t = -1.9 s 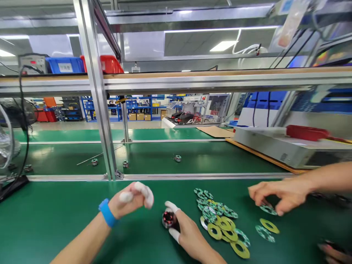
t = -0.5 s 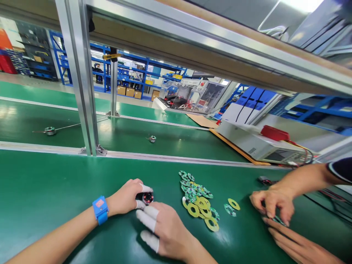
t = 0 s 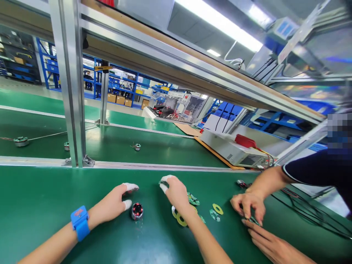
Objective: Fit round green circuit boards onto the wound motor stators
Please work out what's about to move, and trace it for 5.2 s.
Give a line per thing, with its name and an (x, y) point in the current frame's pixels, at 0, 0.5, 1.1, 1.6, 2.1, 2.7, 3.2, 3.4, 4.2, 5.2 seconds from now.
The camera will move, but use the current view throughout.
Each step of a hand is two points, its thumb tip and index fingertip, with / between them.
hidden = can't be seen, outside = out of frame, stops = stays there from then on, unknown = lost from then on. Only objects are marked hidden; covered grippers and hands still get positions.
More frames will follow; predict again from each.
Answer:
round green circuit board: (164, 184) (144, 200) (148, 201) (139, 207) stops
left hand: (130, 204)/(138, 189) (142, 197)/(138, 209) (141, 224)/(134, 209) (142, 220)/(133, 209) (144, 218)/(133, 209) (143, 219)/(133, 210) (143, 219)/(133, 210) (143, 220)/(133, 210) (143, 224)/(134, 209) (136, 218)/(137, 208)
right hand: (162, 185)/(160, 183) (144, 208)/(144, 192) (145, 207)/(145, 201) (140, 212)/(140, 201) (140, 209)/(138, 200) (139, 211)/(136, 200) (139, 212)/(135, 207) (139, 211)/(136, 209) (144, 202)/(143, 206) (140, 215)/(138, 198)

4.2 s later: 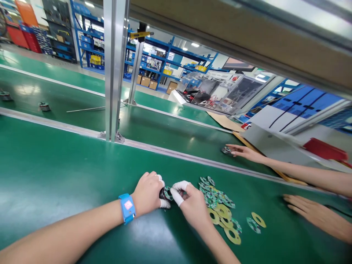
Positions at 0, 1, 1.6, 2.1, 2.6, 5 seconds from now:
wound motor stator: (164, 194) (172, 195) (168, 195) (169, 196) (178, 200) (66, 162)
round green circuit board: (168, 194) (175, 193) (176, 194) (177, 195) (181, 197) (66, 154)
left hand: (170, 209)/(161, 192) (165, 202)/(166, 193) (167, 206)/(161, 196) (167, 205)/(160, 197) (163, 198)/(165, 202) unknown
right hand: (173, 189)/(172, 193) (170, 201)/(167, 184) (168, 199)/(167, 190) (168, 198)/(169, 190) (169, 202)/(169, 190) (175, 191)/(175, 182)

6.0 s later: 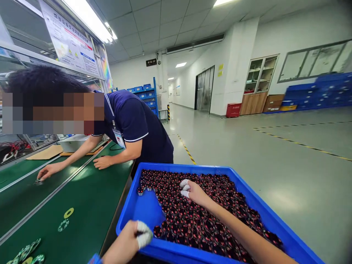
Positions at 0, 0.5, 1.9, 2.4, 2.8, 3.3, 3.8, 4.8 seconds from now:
bunch of wound motor stators: hidden (159, 201) hidden hidden outside outside outside hidden
bunch of wound motor stators: hidden (173, 193) hidden hidden hidden outside stops
left hand: (148, 226)/(147, 222) (164, 205)/(163, 196) unknown
right hand: (179, 191)/(178, 189) (170, 192)/(170, 190) (76, 188)/(79, 187) unknown

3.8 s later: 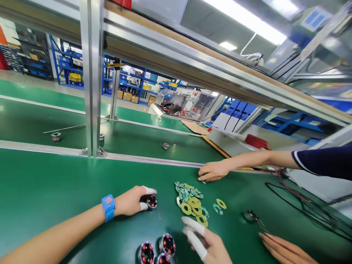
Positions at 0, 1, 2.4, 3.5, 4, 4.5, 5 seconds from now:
round green circuit board: hidden (178, 186) (157, 196) hidden (162, 193) (162, 191) (154, 195)
left hand: (148, 207)/(157, 194) (146, 201)/(160, 194) (159, 205)/(150, 199) (156, 207)/(148, 200) (155, 211)/(148, 200) (155, 212)/(147, 200) (156, 205)/(148, 200)
right hand: (188, 234)/(181, 222) (176, 185)/(178, 184) (158, 203)/(154, 192) (156, 195)/(156, 198) (164, 192)/(162, 187) (160, 196)/(159, 187) (154, 199)/(152, 189)

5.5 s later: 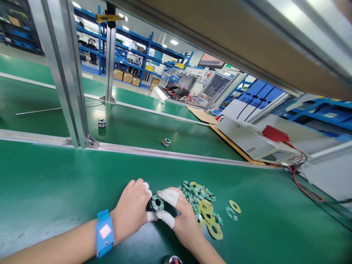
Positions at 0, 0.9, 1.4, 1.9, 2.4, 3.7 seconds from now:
left hand: (159, 211)/(148, 204) (158, 210)/(148, 205) (155, 211)/(148, 205) (156, 214)/(149, 202) (165, 215)/(160, 209) (164, 217)/(159, 207)
right hand: (157, 209)/(155, 195) (157, 208)/(155, 195) (157, 209)/(153, 199) (160, 209)/(156, 189) (163, 199)/(159, 202) (161, 195)/(164, 206)

